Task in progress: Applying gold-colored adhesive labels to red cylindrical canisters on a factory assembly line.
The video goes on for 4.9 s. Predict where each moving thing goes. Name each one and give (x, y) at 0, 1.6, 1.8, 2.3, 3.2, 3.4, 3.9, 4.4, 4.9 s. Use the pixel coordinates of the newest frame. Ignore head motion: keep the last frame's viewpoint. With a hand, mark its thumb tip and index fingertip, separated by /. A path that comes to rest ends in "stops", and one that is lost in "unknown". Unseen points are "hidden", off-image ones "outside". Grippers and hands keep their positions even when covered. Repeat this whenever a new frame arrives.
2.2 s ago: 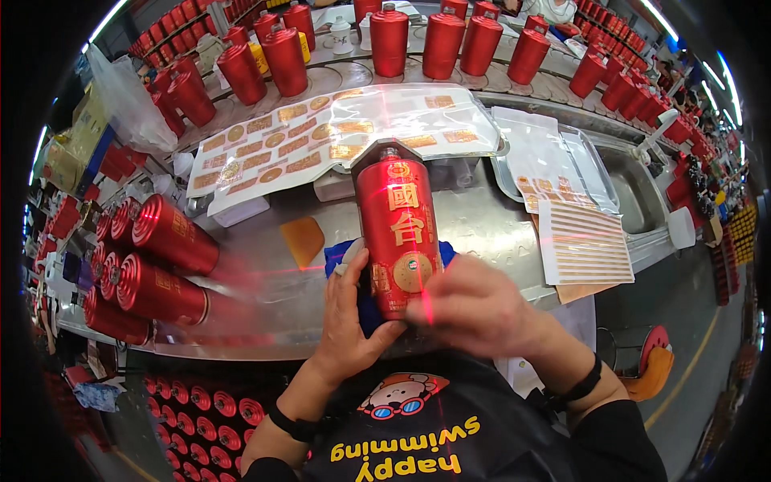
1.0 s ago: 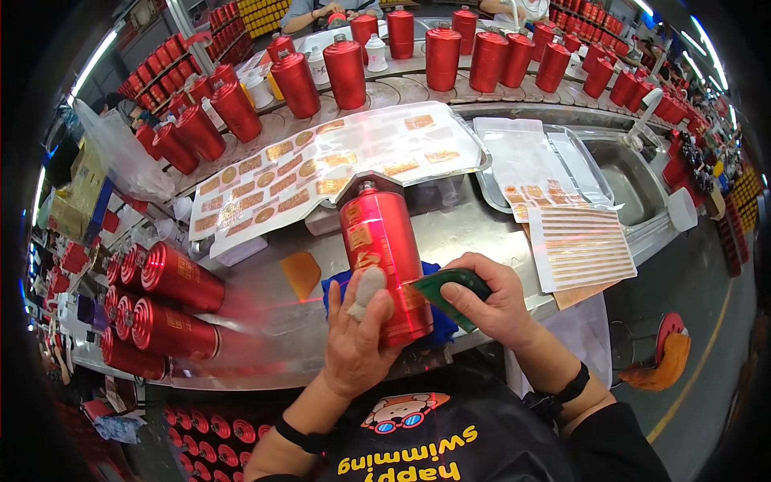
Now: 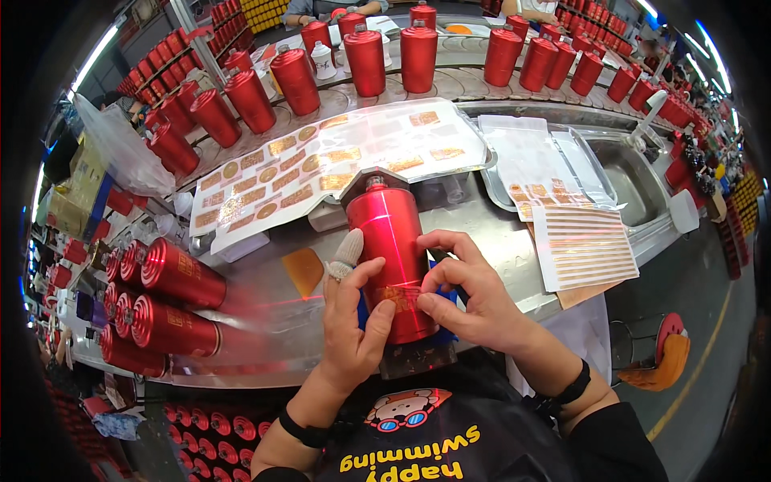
dark green plastic scraper: (441, 257) hidden hidden hidden (463, 277) (460, 278) (442, 275) (445, 331) (416, 322)
left hand: (387, 304)/(367, 258) (398, 296)/(352, 247) (397, 299)/(355, 248) (385, 292)/(352, 247) (437, 344)/(402, 276) (426, 330)/(441, 295) (415, 336)/(350, 273) (412, 339)/(345, 276) (416, 338)/(357, 275)
right hand: (422, 303)/(428, 297) (420, 294)/(431, 292) (422, 291)/(434, 290) (421, 290)/(434, 288) (468, 269)/(466, 230) (465, 270)/(464, 235) (433, 286)/(430, 262) (423, 335)/(402, 319) (412, 331)/(407, 313)

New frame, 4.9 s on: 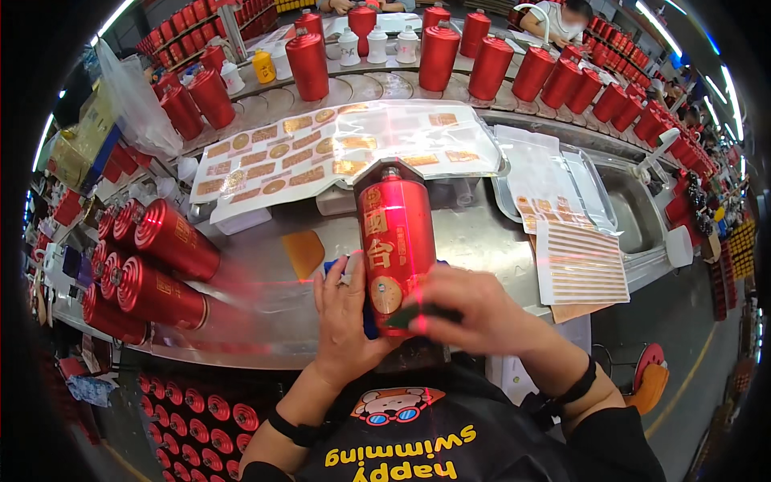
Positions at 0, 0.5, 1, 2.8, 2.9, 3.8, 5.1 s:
dark green plastic scraper: (422, 316) (412, 354) (414, 309) (459, 287) (459, 287) (467, 280) (446, 273)
left hand: (412, 334)/(362, 263) (411, 335)/(361, 259) (415, 336)/(363, 259) (381, 312)/(363, 253) (385, 310)/(362, 253) (380, 298)/(369, 299) (379, 296)/(366, 298)
right hand: (415, 325)/(412, 306) (417, 334)/(408, 319) (430, 324)/(414, 306) (455, 283)/(452, 275) (455, 283)/(452, 275) (468, 273)/(464, 263) (436, 292)/(436, 243)

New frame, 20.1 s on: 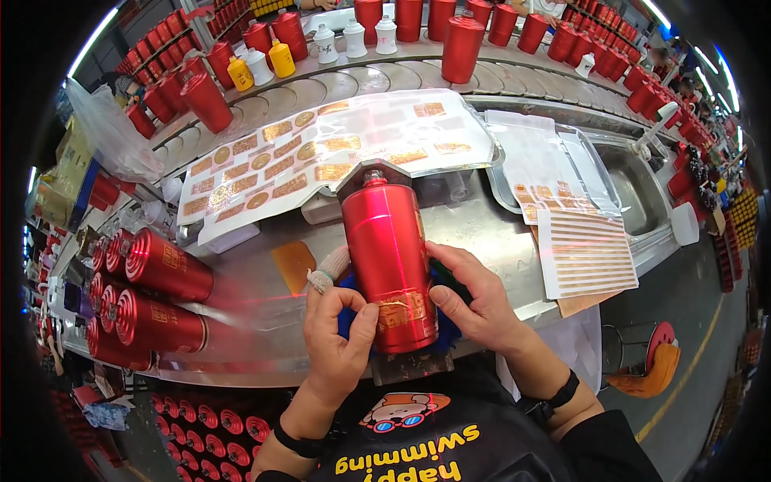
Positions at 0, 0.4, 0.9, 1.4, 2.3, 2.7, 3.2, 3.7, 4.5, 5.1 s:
left hand: (372, 309)/(361, 311) (395, 314)/(379, 314) (373, 312)/(359, 314) (361, 310)/(355, 310) (371, 311)/(362, 314) (372, 310)/(363, 313) (373, 308)/(365, 314) (377, 309)/(365, 317) (373, 306)/(362, 312) (363, 308)/(356, 313)
right hand: (430, 294)/(428, 245) (431, 292)/(428, 243) (417, 303)/(412, 285) (414, 294)/(416, 291) (417, 290)/(417, 263) (407, 296)/(424, 229) (413, 296)/(426, 227) (412, 291)/(423, 226) (424, 289)/(424, 231) (409, 299)/(421, 228)

